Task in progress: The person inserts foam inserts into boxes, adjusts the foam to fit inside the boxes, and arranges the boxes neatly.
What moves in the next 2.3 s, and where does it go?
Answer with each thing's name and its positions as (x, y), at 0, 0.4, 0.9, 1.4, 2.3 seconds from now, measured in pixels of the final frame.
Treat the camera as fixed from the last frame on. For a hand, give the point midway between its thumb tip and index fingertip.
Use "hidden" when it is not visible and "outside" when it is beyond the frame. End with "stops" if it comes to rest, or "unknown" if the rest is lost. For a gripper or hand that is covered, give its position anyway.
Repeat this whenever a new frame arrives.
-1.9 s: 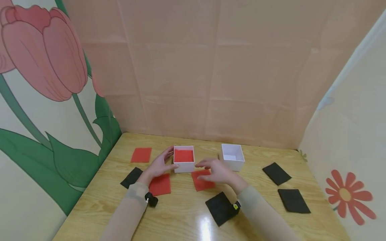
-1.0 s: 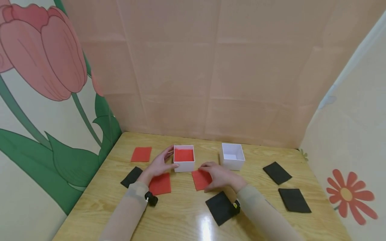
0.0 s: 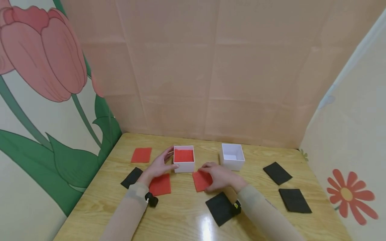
red foam square: (203, 180) (203, 180) (204, 177) (203, 173) (192, 157)
right hand: (208, 180) (209, 179) (210, 177) (208, 174) (198, 158)

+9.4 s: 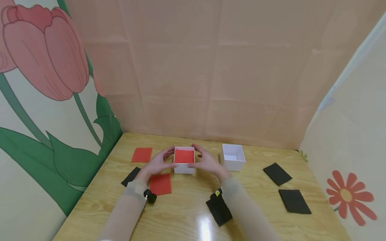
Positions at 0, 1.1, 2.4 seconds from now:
left hand: (183, 155) (181, 157) (174, 166)

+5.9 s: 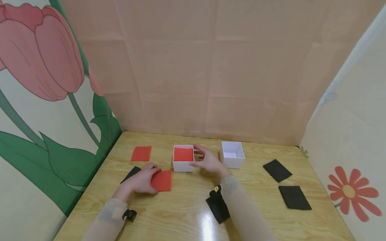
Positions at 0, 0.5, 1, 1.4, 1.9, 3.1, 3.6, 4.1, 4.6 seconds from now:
red foam square: (160, 181) (160, 178) (159, 170) (163, 164) (174, 158) (183, 153) stops
left hand: (167, 181) (168, 177) (166, 171) (169, 165) (180, 159) (189, 152) (189, 151) (189, 152) (195, 149)

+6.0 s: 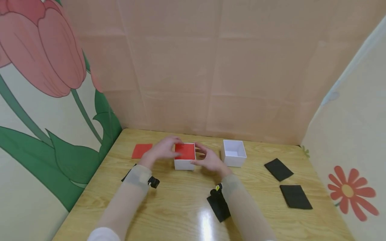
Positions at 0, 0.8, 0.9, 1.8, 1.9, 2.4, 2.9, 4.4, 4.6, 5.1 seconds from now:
left hand: (190, 150) (190, 153) (190, 153) (200, 152) (201, 152) (201, 156) (200, 155) (188, 151) (179, 148) (155, 150)

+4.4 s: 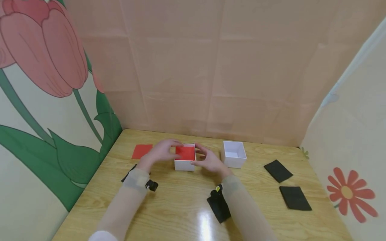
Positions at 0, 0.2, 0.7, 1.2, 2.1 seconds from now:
left hand: (189, 151) (179, 149) (155, 151) (151, 151) (151, 154)

